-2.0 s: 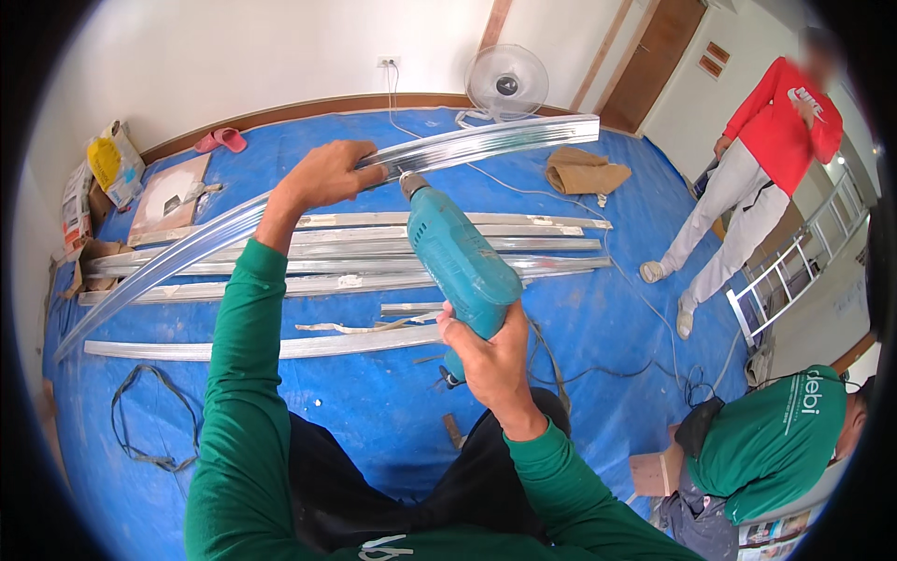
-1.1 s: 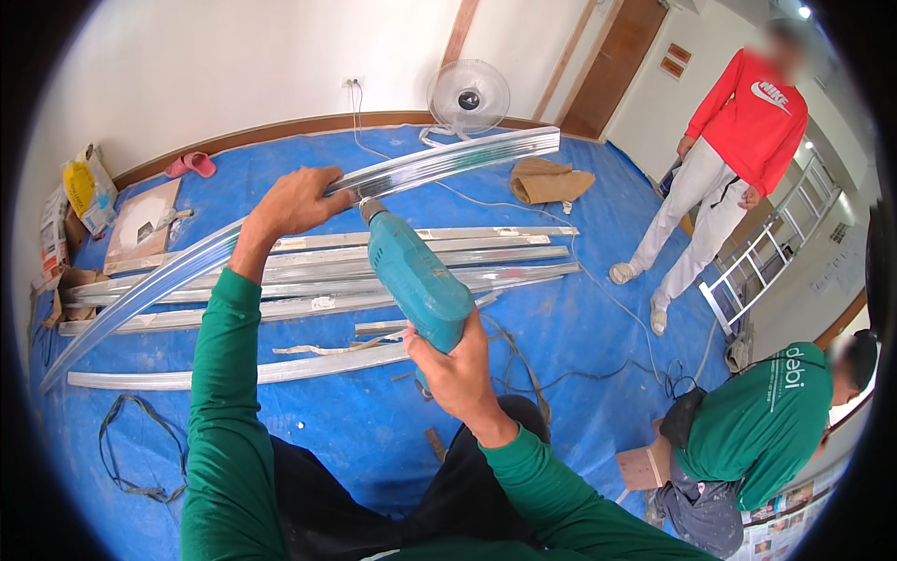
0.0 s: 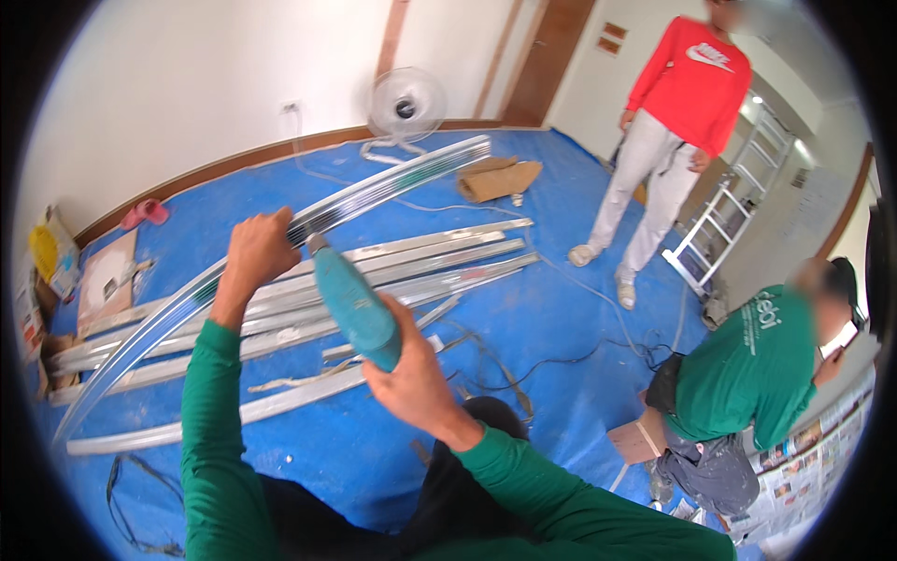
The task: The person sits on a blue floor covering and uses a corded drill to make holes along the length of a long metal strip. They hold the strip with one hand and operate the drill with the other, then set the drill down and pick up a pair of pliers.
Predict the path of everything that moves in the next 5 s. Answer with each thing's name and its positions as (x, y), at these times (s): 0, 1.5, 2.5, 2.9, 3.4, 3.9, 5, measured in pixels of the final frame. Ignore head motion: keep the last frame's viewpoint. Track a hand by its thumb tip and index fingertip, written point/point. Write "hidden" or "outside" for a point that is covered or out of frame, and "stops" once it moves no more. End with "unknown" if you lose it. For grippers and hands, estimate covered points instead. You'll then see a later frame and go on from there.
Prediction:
teal corded drill: (355, 306) (358, 308) (358, 309) (357, 308) (360, 302) (363, 301) (482, 262)
long shiny metal strip: (207, 286) (203, 294) (206, 291) (206, 291) (213, 295) (181, 314) (279, 251)
left hand: (286, 246)/(281, 231) (283, 256)/(316, 200) (282, 256)/(318, 201) (283, 258)/(318, 203) (298, 259)/(328, 208) (269, 271)/(272, 224) (282, 280)/(270, 276)
right hand: (368, 356)/(378, 291) (371, 362)/(381, 294) (371, 359)/(382, 291) (371, 358)/(382, 292) (372, 350)/(383, 286) (374, 352)/(383, 288) (470, 323)/(474, 298)

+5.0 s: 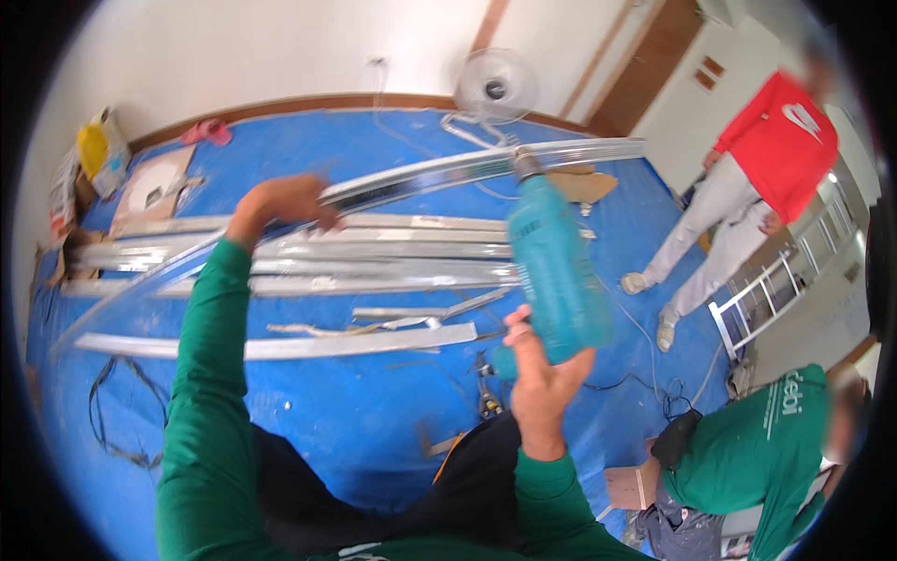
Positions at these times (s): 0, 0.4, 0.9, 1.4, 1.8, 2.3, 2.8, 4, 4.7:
teal corded drill: (554, 266) (536, 272) (463, 270) (442, 261) (438, 263) (432, 266) (440, 272) (463, 279) (465, 280)
long shiny metal strip: (336, 198) (343, 192) (331, 176) (319, 184) (326, 183) (327, 187) (346, 187) (381, 176) (384, 178)
left hand: (332, 227)/(321, 221) (333, 201)/(318, 213) (346, 168)/(324, 190) (366, 170)/(334, 193) (368, 175)/(336, 198) (367, 185)/(337, 198) (340, 207)/(359, 165) (364, 183)/(373, 165) (369, 186)/(376, 169)
right hand: (522, 327)/(535, 302) (504, 333)/(517, 311) (447, 333)/(475, 282) (426, 321)/(454, 272) (425, 324)/(452, 273) (423, 325)/(453, 268) (433, 328)/(464, 269) (451, 339)/(497, 274) (456, 338)/(495, 276)

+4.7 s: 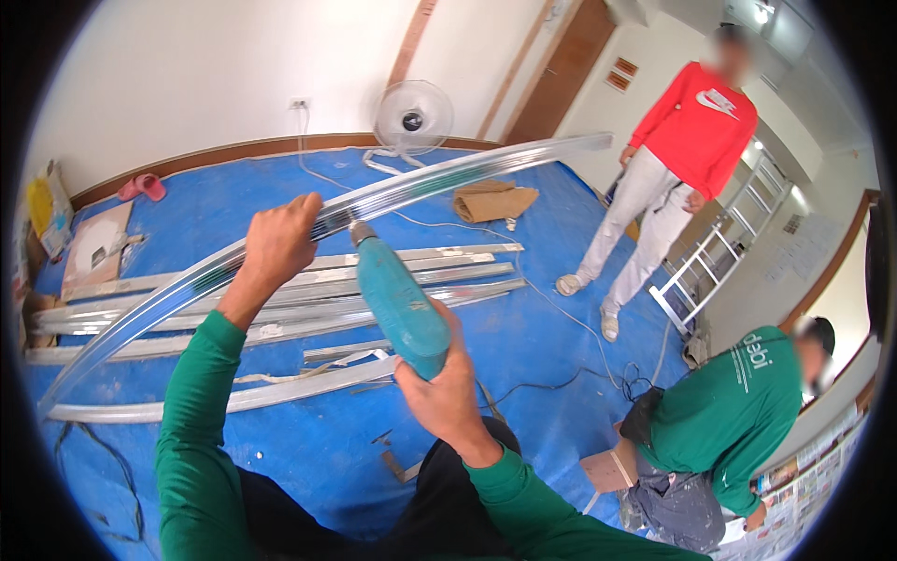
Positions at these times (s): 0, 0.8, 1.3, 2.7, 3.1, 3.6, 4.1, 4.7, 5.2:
teal corded drill: (401, 304) (408, 303) (397, 304) (401, 302) (412, 298) (403, 299) (397, 301) (384, 300) (377, 292)
right hand: (402, 357)/(427, 296) (407, 354)/(430, 295) (401, 356)/(425, 295) (403, 353)/(422, 295) (408, 357)/(423, 300) (402, 352)/(421, 295) (393, 354)/(414, 297) (387, 352)/(412, 291) (378, 343)/(404, 285)

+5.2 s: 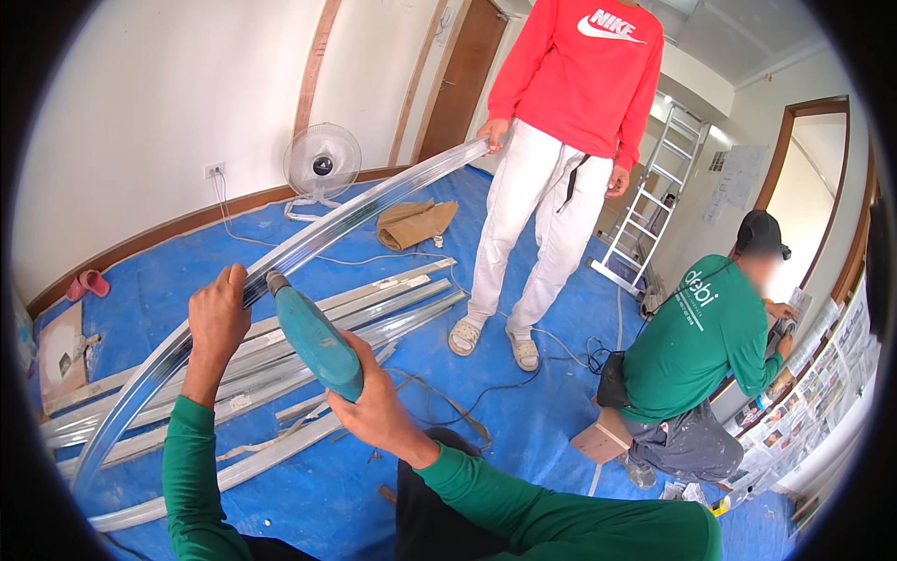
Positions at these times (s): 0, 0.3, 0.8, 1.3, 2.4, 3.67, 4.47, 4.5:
teal corded drill: (318, 341) (318, 342) (354, 353) (402, 323) (374, 334) (362, 342) stops
long shiny metal strip: (249, 286) (250, 284) (251, 268) (262, 250) (288, 286) (270, 303) (279, 313) (280, 312)
left hand: (235, 301)/(236, 284) (236, 296)/(236, 282) (229, 289)/(231, 269) (167, 341)/(162, 309) (269, 320)/(245, 324) (199, 379)/(192, 385) (253, 338)/(244, 352) (253, 334)/(245, 351)
right hand: (332, 387)/(339, 329) (329, 389)/(338, 329) (365, 405)/(379, 344) (396, 376)/(414, 326) (376, 391)/(391, 332) (368, 394)/(372, 350) (373, 388)/(377, 349) (374, 387)/(379, 348)

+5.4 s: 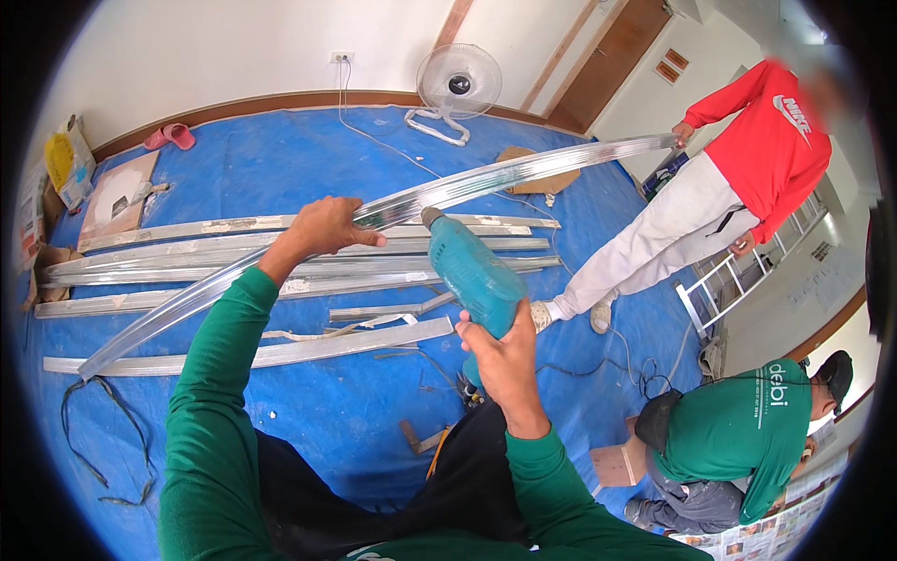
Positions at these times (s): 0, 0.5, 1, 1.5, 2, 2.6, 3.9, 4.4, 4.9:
teal corded drill: (475, 275) (477, 274) (477, 274) (471, 275) (474, 273) (473, 265) (472, 261) (524, 293) (470, 304)
long shiny metal strip: (391, 210) (394, 210) (394, 211) (394, 211) (395, 210) (397, 206) (391, 206) (369, 214) (371, 210)
left hand: (389, 245)/(353, 228) (377, 250)/(358, 226) (367, 249)/(357, 224) (361, 244)/(355, 224) (356, 243)/(357, 216) (355, 242)/(357, 220) (357, 240)/(352, 212) (230, 290)/(221, 290) (249, 268)/(241, 265)
right hand: (464, 322)/(482, 285) (467, 318)/(484, 285) (465, 318)/(483, 283) (464, 321)/(487, 278) (470, 321)/(489, 275) (475, 310)/(486, 267) (469, 308)/(486, 265) (509, 349)/(524, 318) (462, 364)/(482, 315)

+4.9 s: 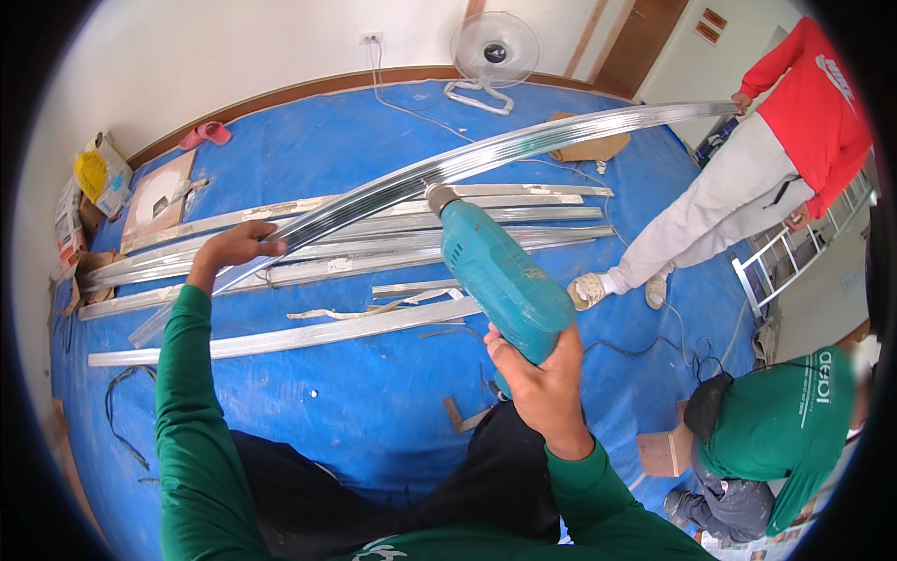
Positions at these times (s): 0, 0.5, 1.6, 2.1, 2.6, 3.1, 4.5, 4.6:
teal corded drill: (503, 278) (535, 274) (578, 269) (511, 221) (478, 237) (467, 241) (435, 252) (440, 248)
long shiny metal strip: (406, 184) (452, 188) (448, 181) (467, 174) (442, 187) (441, 191) (450, 186) (456, 184)
left hand: (283, 250)/(278, 248) (353, 236)/(344, 219) (414, 209)/(393, 189) (411, 194)/(394, 202) (407, 197)/(391, 214) (408, 201)/(393, 212) (386, 227)/(386, 203) (385, 226)/(385, 204)
right hand: (495, 343)/(517, 289) (515, 331)/(540, 294) (554, 326)/(577, 295) (517, 274)/(529, 230) (483, 280)/(492, 240) (473, 285)/(481, 243) (453, 291)/(462, 234) (456, 291)/(467, 235)

